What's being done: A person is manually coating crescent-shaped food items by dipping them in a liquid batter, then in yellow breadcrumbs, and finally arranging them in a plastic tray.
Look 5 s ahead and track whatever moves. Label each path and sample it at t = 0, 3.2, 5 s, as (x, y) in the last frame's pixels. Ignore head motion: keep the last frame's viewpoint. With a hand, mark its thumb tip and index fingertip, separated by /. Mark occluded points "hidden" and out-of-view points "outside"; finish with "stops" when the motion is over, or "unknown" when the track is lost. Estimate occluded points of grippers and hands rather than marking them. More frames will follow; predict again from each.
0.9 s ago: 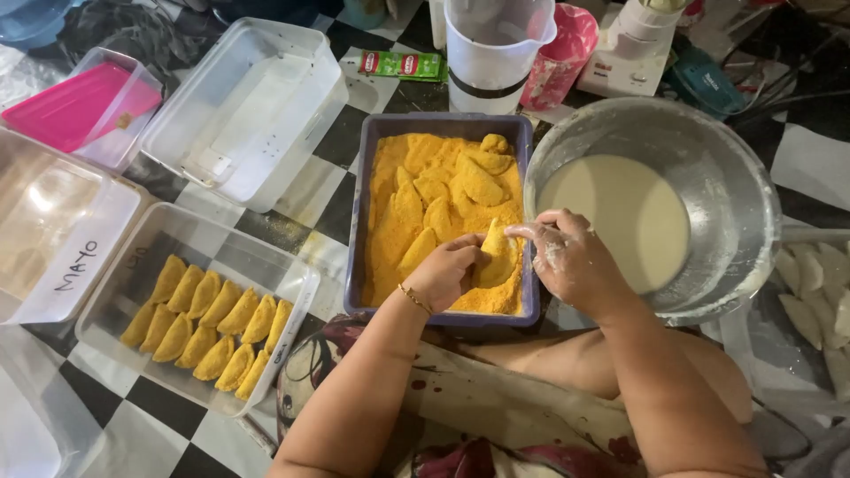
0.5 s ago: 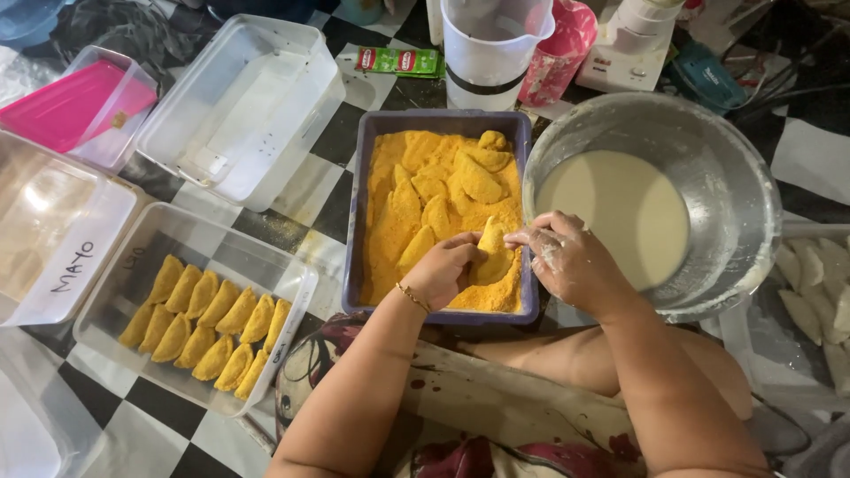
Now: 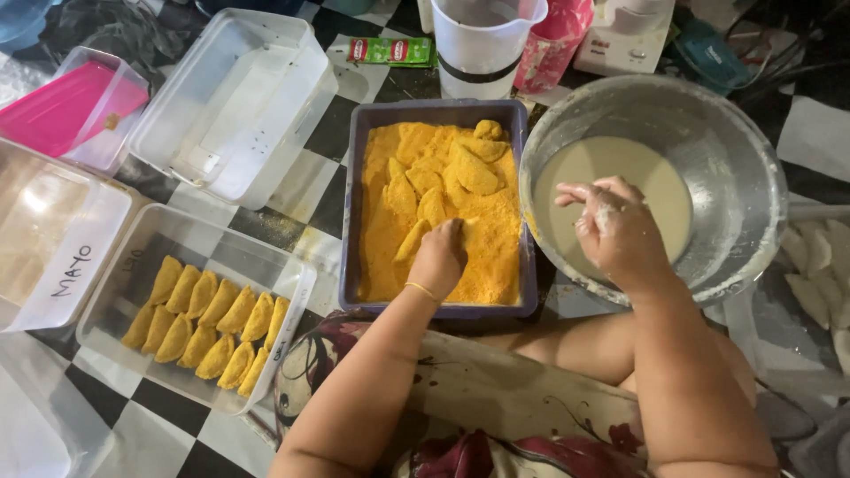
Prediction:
breaded crescent pastry: (412, 240) (412, 240) (139, 285)
left hand: (461, 249)/(460, 223) (119, 312)/(112, 318) (148, 301)/(136, 284)
right hand: (585, 219)/(565, 194) (618, 243)/(615, 231) unknown

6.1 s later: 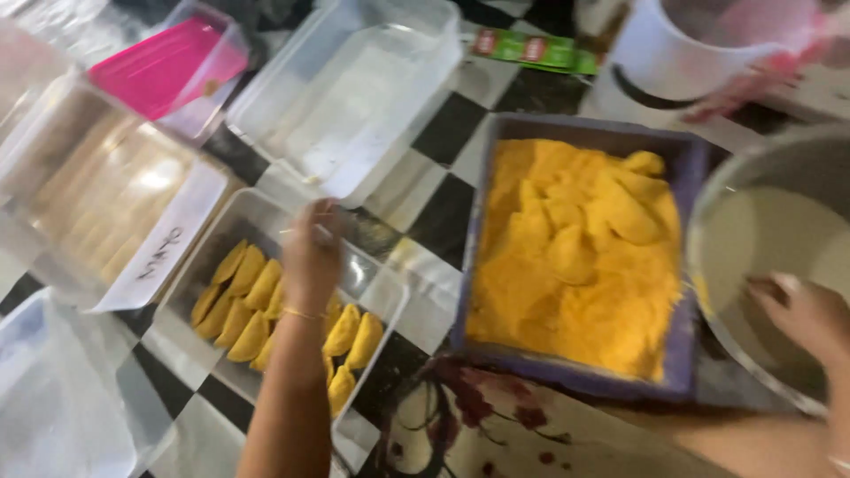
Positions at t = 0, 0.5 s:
breaded crescent pastry: (571, 254) (577, 218)
left hand: (325, 220)/(331, 206) (590, 274)/(594, 242)

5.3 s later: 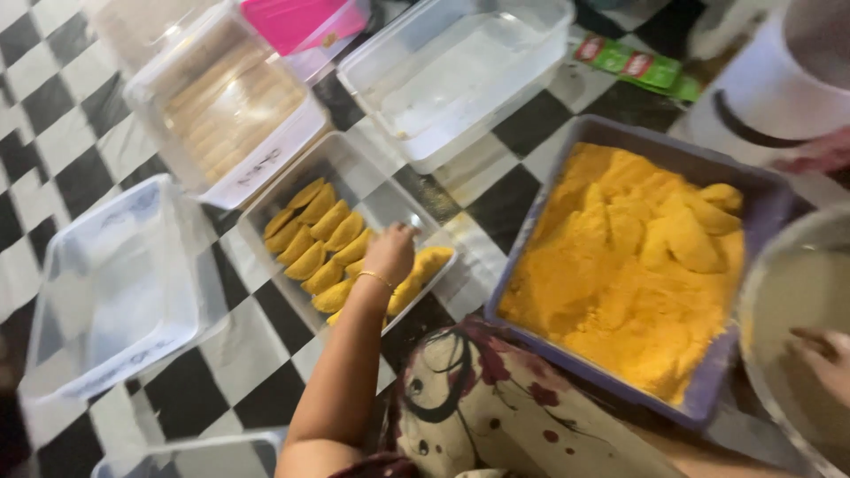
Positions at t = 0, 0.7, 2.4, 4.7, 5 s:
breaded crescent pastry: (592, 228) (577, 218) (414, 238) stops
breaded crescent pastry: hidden hidden (574, 225) (401, 223) (400, 223)
left hand: (405, 244)/(417, 235) (597, 265)/(609, 243) (410, 230)/(398, 215) (375, 231)/(363, 219) (439, 159)/(443, 140)

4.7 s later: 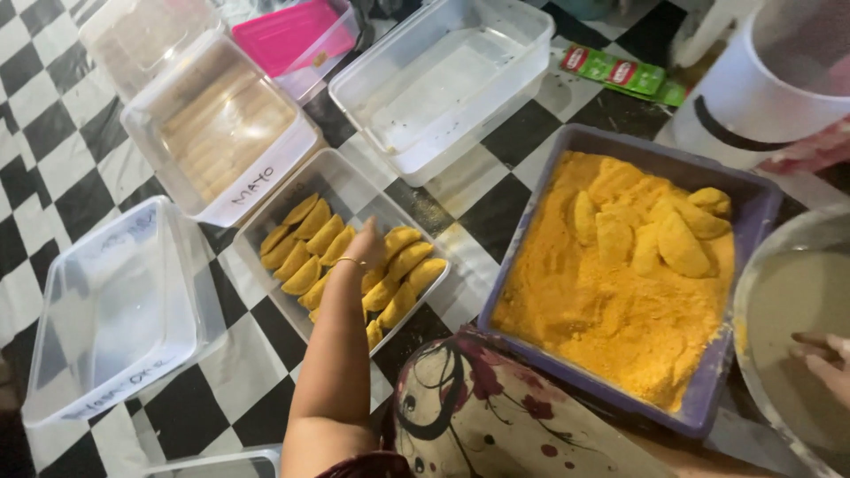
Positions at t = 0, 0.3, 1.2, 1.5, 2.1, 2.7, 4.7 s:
breaded crescent pastry: (584, 216) (584, 216) (582, 223) (421, 204) (384, 223) (376, 223) (376, 223)
breaded crescent pastry: (614, 239) (614, 239) (614, 239) (614, 239) (614, 239) (614, 239) (364, 205)
left hand: (374, 249)/(361, 236) (435, 179)/(438, 160) (576, 245)/(587, 215) (424, 220)/(425, 192) (387, 233)/(378, 216) (549, 224)/(551, 226) (343, 198)/(344, 195)
right hand: (801, 358)/(796, 335) (798, 353)/(799, 337) (782, 342)/(781, 327) unknown

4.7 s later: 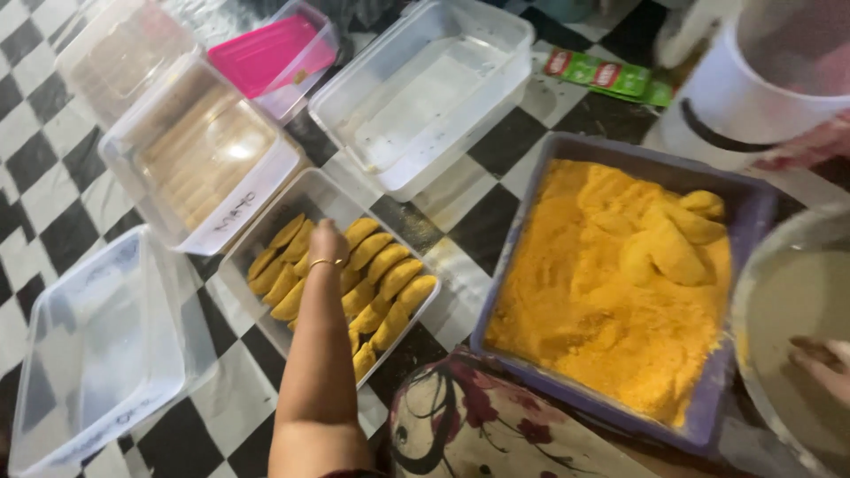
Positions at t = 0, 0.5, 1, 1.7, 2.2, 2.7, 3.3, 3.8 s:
breaded crescent pastry: (636, 260) (629, 255) (661, 281) (540, 256) (340, 232) (344, 226) (350, 218) (350, 218)
breaded crescent pastry: (677, 254) (677, 254) (677, 254) (677, 254) (677, 254) (677, 254) (677, 254) (693, 263)
left hand: (335, 228)/(335, 224) (617, 249)/(613, 257) (650, 276)/(644, 256) (512, 268)/(525, 238) (341, 242)/(333, 224) (328, 237)/(327, 231) (625, 229)/(609, 228) (703, 281)/(693, 258)

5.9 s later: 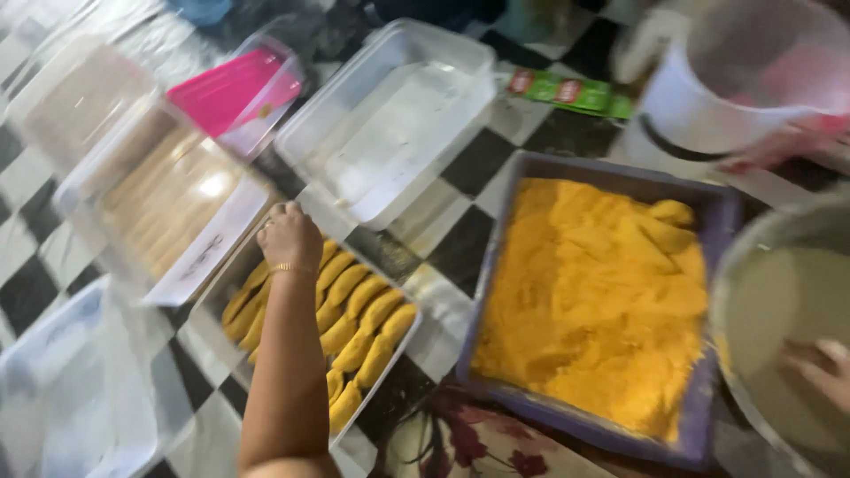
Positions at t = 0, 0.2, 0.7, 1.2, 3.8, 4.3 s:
breaded crescent pastry: (647, 248) (647, 248) (653, 256) (647, 254) (289, 241) (348, 241)
left hand: (311, 222)/(302, 208) (557, 233)/(562, 234) (636, 249)/(649, 233) (620, 276)/(619, 256) (278, 258)/(274, 250) (647, 222)/(654, 204)
right hand: (792, 361)/(793, 340) (774, 367)/(775, 347) (800, 367)/(791, 345) (766, 364)/(758, 345) unknown

